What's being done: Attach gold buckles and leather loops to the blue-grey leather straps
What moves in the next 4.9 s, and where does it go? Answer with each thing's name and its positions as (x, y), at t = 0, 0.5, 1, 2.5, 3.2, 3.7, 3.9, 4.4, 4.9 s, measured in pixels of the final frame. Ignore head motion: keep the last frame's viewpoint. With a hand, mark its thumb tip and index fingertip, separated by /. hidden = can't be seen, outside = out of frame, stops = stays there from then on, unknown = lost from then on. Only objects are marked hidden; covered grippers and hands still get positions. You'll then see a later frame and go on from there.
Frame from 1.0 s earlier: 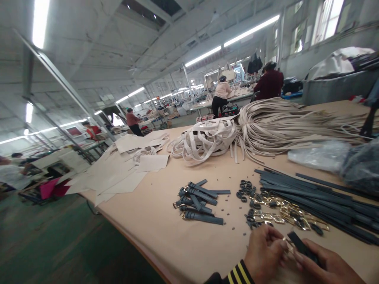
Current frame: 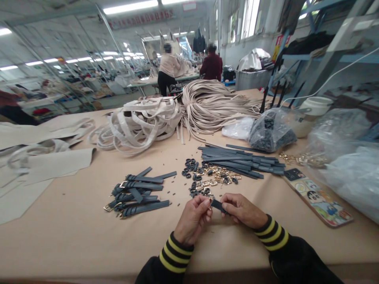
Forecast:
blue-grey leather strap: (220, 207) (217, 207) (215, 205) (212, 207) (222, 234) (218, 215) (217, 215) (220, 209) (216, 206)
gold buckle: (211, 203) (218, 211) (218, 209) hidden (213, 221) (204, 209) (205, 210) (202, 209) (200, 207)
small leather loop: hidden hidden hidden hidden hidden hidden hidden (206, 189) (220, 202)
left hand: (210, 200)/(209, 203) (219, 204)/(215, 206) (218, 208)/(217, 210) (214, 209)/(214, 203) (218, 228)/(214, 221) (212, 209)/(207, 213) (213, 210)/(208, 212) (211, 206)/(209, 212) (208, 204)/(207, 211)
right hand: (221, 205)/(221, 209) (219, 207)/(220, 208) (219, 208)/(218, 207) (218, 207)/(223, 206) (218, 223)/(219, 220) (220, 221)/(221, 222) (218, 216)/(221, 220) (210, 193)/(206, 192) (220, 200)/(219, 200)

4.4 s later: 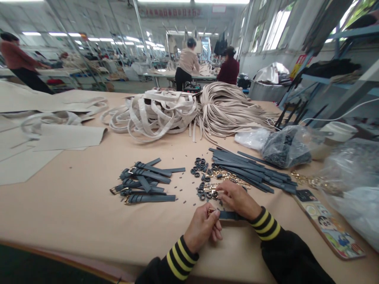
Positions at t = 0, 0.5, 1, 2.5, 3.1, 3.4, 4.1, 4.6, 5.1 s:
blue-grey leather strap: (230, 215) (226, 211) (230, 208) (232, 217) (230, 225) (228, 223) (185, 186) (149, 177) (146, 179)
gold buckle: (211, 211) (210, 209) (208, 210) (210, 214) (212, 216) hidden hidden hidden (126, 174)
small leather loop: (217, 192) (231, 208) (224, 211) (224, 216) (226, 223) (225, 223) hidden hidden hidden
small leather loop: hidden hidden hidden (235, 216) (230, 225) (228, 224) hidden hidden hidden
blue-grey leather strap: hidden hidden hidden hidden hidden hidden hidden (252, 169) (248, 200)
left hand: (222, 210)/(217, 216) (219, 207)/(215, 214) (217, 208)/(215, 214) (222, 214)/(218, 218) (225, 218)/(220, 221) (225, 219)/(221, 224) (177, 179)/(173, 185) (127, 169)/(128, 175) (221, 205)/(223, 215)
right hand: (221, 197)/(216, 195) (231, 206)/(230, 205) (224, 212)/(222, 211) (238, 213)/(233, 204) (231, 226)/(235, 240) (228, 224)/(236, 238) (237, 174)/(234, 176) (246, 170)/(248, 171) (246, 198)/(246, 201)

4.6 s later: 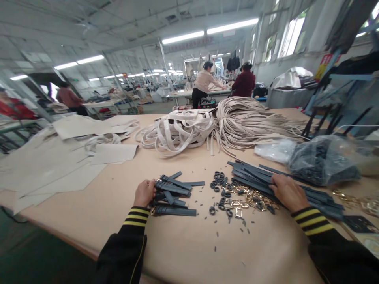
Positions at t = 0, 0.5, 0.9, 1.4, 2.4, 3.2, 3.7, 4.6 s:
blue-grey leather strap: (278, 184) (276, 221) (275, 231) (252, 232) (247, 232) (247, 223) (246, 220) (246, 227)
left hand: (155, 180)/(156, 186) (245, 222)/(249, 235) (247, 226)/(245, 230) (243, 222)/(241, 230) (244, 227)/(249, 227) (231, 213)/(235, 217) (237, 214)/(234, 219) (248, 228)/(241, 223)
right hand: (272, 185)/(274, 186) (274, 218)/(275, 221) (270, 235)/(268, 247) (254, 233)/(252, 235) (250, 237)/(251, 238) (253, 225)/(248, 231) (251, 225)/(255, 237) (251, 231)/(253, 241)

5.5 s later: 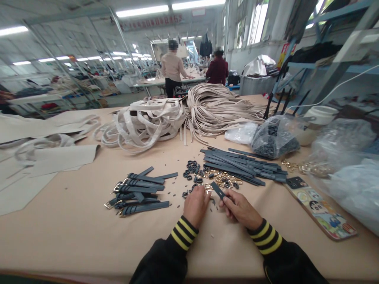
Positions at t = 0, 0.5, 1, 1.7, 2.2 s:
blue-grey leather strap: (219, 192) (221, 192) (224, 192) (244, 138) (232, 179)
gold buckle: (208, 193) (214, 197) (219, 198) (213, 183) hidden
left hand: (208, 193)/(207, 196) (215, 195)/(212, 196) (223, 196)/(221, 199) (211, 187)/(214, 183) (214, 187)/(215, 188)
right hand: (222, 198)/(222, 203) (225, 198)/(222, 201) (222, 198)/(221, 201) (243, 143)/(243, 146) (235, 182)/(236, 189)

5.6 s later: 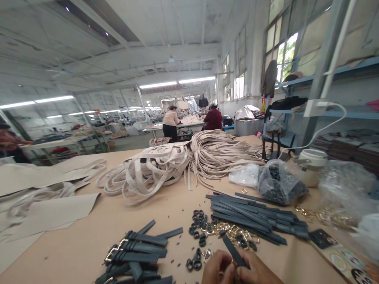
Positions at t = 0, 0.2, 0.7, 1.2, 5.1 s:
blue-grey leather strap: (236, 254) (237, 254) (250, 274) (237, 274) outside
gold buckle: (232, 263) (230, 262) (222, 256) (227, 259) outside
left hand: (234, 264)/(233, 269) (232, 260)/(231, 266) (228, 262)/(230, 273) (228, 261)/(229, 267) outside
right hand: (235, 270)/(231, 270) (233, 266)/(233, 268) (233, 266)/(236, 270) (238, 271)/(237, 277) outside

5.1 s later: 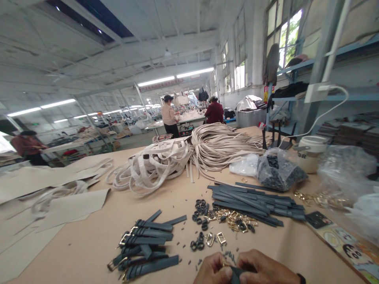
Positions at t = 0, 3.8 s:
blue-grey leather strap: (236, 275) (241, 255)
left hand: (230, 270)/(228, 273) (225, 260)/(229, 278)
right hand: (240, 279)/(243, 279) (232, 270)/(234, 281)

